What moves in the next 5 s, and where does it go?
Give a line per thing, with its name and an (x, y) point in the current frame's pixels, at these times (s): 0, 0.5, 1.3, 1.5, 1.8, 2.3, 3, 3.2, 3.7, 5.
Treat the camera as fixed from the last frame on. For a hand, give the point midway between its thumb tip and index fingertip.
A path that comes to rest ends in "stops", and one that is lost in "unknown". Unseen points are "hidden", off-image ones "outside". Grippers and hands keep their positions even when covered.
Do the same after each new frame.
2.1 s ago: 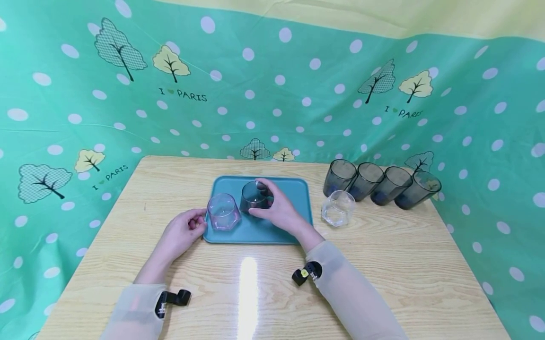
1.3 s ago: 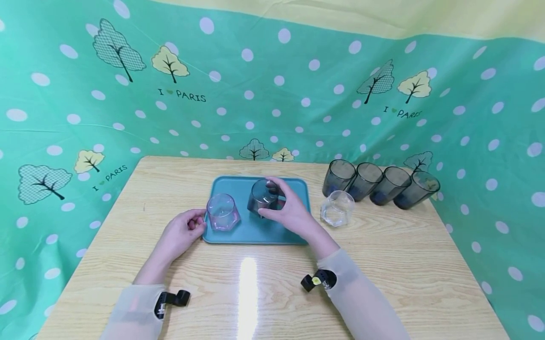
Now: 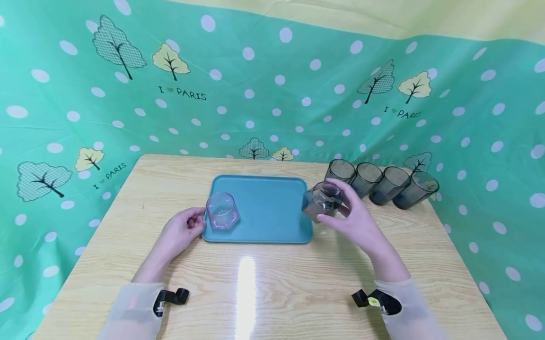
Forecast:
short dark gray faceted glass: (324, 203) (357, 197) (386, 195) (385, 196) (383, 200) (376, 205) (371, 209) stops
right hand: (321, 198) (356, 191) (386, 191) (386, 193) (384, 195) (376, 199) (371, 204) stops

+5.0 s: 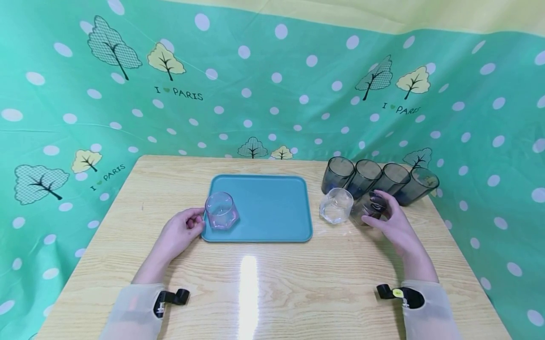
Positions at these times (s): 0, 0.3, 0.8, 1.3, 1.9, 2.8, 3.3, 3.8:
right hand: (369, 203) (369, 203) (372, 201) (373, 186) (302, 191) (238, 200) (223, 205) (217, 204)

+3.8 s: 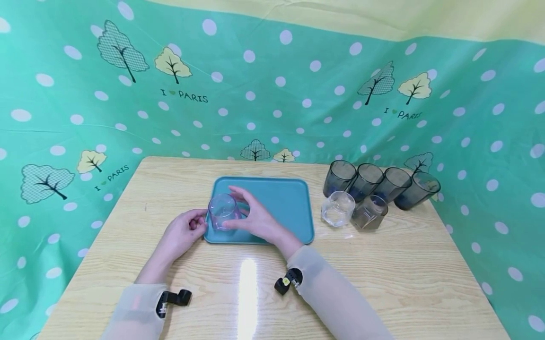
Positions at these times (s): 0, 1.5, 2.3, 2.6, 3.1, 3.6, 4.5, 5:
short pink faceted glass: (225, 212) (224, 212) (225, 212) (225, 212) (231, 208) (250, 205) (296, 208) (326, 203)
right hand: (221, 206) (217, 209) (217, 210) (217, 210) (224, 206) (244, 203) (293, 207) (326, 201)

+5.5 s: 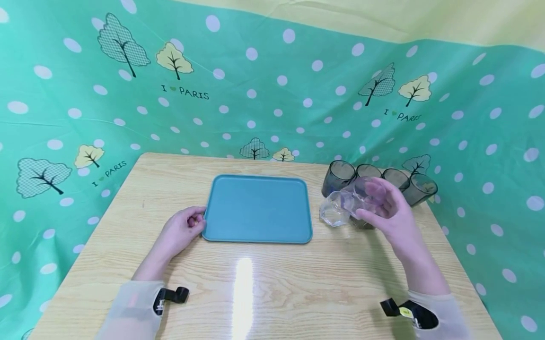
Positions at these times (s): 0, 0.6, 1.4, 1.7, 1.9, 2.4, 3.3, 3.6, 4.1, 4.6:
short pink faceted glass: (362, 198) (395, 197) (413, 205) (411, 208) (408, 210) (402, 216) stops
right hand: (364, 195) (401, 196) (420, 202) (416, 205) (413, 207) (407, 210) (402, 211) (402, 212) (401, 212) (408, 210)

